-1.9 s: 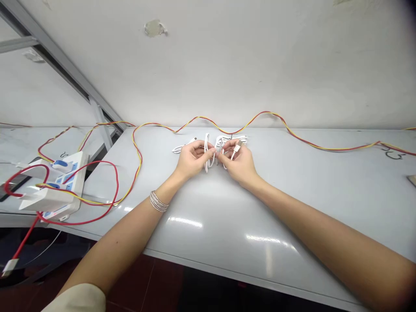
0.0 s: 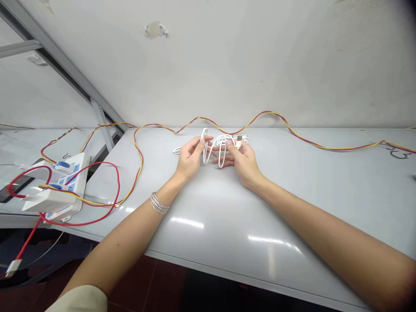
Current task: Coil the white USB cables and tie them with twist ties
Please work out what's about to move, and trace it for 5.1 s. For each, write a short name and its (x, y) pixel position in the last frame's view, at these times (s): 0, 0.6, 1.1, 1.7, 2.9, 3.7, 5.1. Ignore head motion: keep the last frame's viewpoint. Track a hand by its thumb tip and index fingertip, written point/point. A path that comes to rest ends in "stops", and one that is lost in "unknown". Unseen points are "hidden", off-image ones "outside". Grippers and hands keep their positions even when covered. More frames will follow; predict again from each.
white USB cable: (216, 149) (219, 150) (215, 151) (205, 151) (211, 151) (214, 155) (218, 155)
left hand: (208, 139)/(212, 140) (218, 149)/(209, 135) (215, 145)/(209, 133) (200, 132)/(194, 131) (205, 137)/(200, 136) (216, 145)/(214, 136) (223, 153)/(217, 141)
right hand: (223, 138)/(226, 144) (213, 154)/(223, 143) (213, 155)/(215, 148) (211, 161)/(210, 159) unknown

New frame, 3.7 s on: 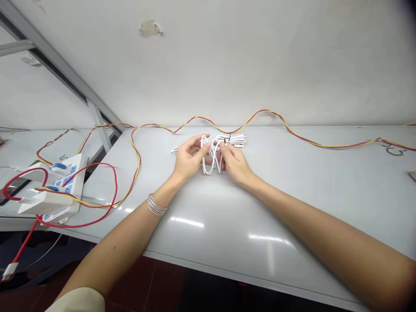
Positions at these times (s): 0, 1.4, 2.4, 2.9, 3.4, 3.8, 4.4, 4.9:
white USB cable: (211, 155) (215, 155) (218, 156) (219, 155) (222, 153) stops
left hand: (213, 144)/(211, 136) (220, 153)/(215, 141) (210, 162)/(200, 171) (208, 156)/(206, 156) (211, 159)/(216, 154) (216, 165)/(223, 157) (224, 167)/(226, 166) (224, 165)/(225, 162)
right hand: (219, 141)/(218, 155) (216, 145)/(215, 151) (209, 154)/(217, 155) (208, 153)/(217, 153) (207, 155)/(214, 147) (207, 154)/(213, 147) (211, 148)/(209, 150) (213, 151)/(205, 142)

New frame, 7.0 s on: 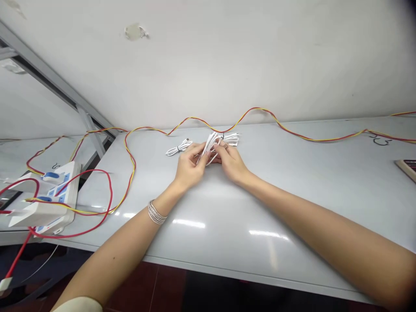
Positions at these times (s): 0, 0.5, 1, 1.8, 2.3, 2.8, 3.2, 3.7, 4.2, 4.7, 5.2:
white USB cable: (210, 149) (212, 150) (212, 154) (213, 154) (214, 155) (214, 157) (214, 157) (213, 157) (213, 156) (210, 154) (193, 141)
left hand: (212, 152)/(215, 143) (214, 155)/(218, 148) (217, 158)/(221, 156) (221, 161)/(222, 161) (219, 161)/(216, 140) (219, 162)/(210, 135) (221, 164)/(210, 143) (219, 162)/(215, 151) (217, 158)/(220, 160) (212, 157)/(214, 159) (198, 143)/(194, 147)
right hand: (211, 144)/(206, 145) (216, 140)/(210, 133) unknown

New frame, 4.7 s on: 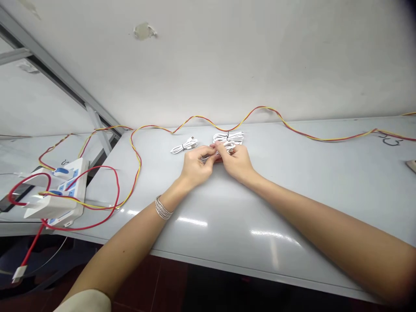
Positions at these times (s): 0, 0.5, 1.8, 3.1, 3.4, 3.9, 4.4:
white USB cable: (215, 153) (198, 139) (211, 144) (212, 144) (212, 145) (209, 147) (210, 150)
black twist tie: hidden (216, 152) (212, 149) (210, 148) (210, 149) (207, 149) (206, 150)
left hand: (217, 155)/(219, 157) (203, 141)/(199, 145) (214, 146)/(208, 150) (214, 143)/(206, 151) (213, 144)/(205, 152) (211, 143)/(201, 151) (211, 145)/(200, 152)
right hand: (215, 142)/(213, 153) (226, 152)/(223, 145) (217, 150)/(217, 152) (211, 153)/(214, 154) (211, 152)/(212, 152) (212, 153)/(211, 153) (207, 155)/(211, 153)

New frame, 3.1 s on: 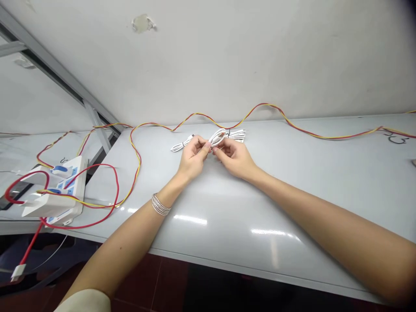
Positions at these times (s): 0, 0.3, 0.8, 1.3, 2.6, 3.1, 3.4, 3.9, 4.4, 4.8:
white USB cable: (213, 141) (213, 142) (210, 145) (211, 147) (217, 150) (214, 146) (217, 148) (220, 155) stops
black twist tie: (211, 146) (211, 147) (207, 147) (207, 148) (207, 143) (203, 141) (207, 142) hidden hidden hidden
left hand: (215, 140)/(207, 148) (215, 141)/(206, 150) (212, 140)/(201, 149) (212, 143)/(200, 149) (217, 147)/(211, 152) (213, 144)/(208, 148) (216, 146)/(211, 150) (219, 153)/(215, 156) (219, 153)/(214, 157) (217, 153)/(217, 156)
right hand: (212, 151)/(215, 152) (212, 150)/(213, 149) (213, 150)/(212, 151) (208, 152)/(212, 151) (214, 152)/(214, 149) (209, 150)/(214, 151) (215, 153)/(213, 144) stops

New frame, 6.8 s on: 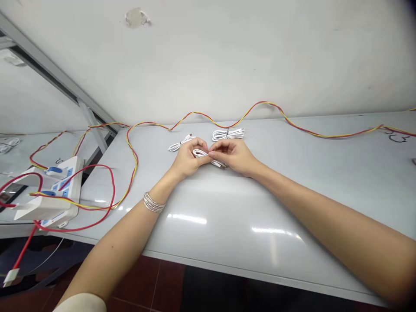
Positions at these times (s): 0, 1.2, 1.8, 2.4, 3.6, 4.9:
left hand: (218, 158)/(206, 152) (216, 158)/(206, 151) (216, 157)/(205, 149) (215, 158)/(204, 146) (216, 159)/(204, 143) (216, 155)/(211, 145)

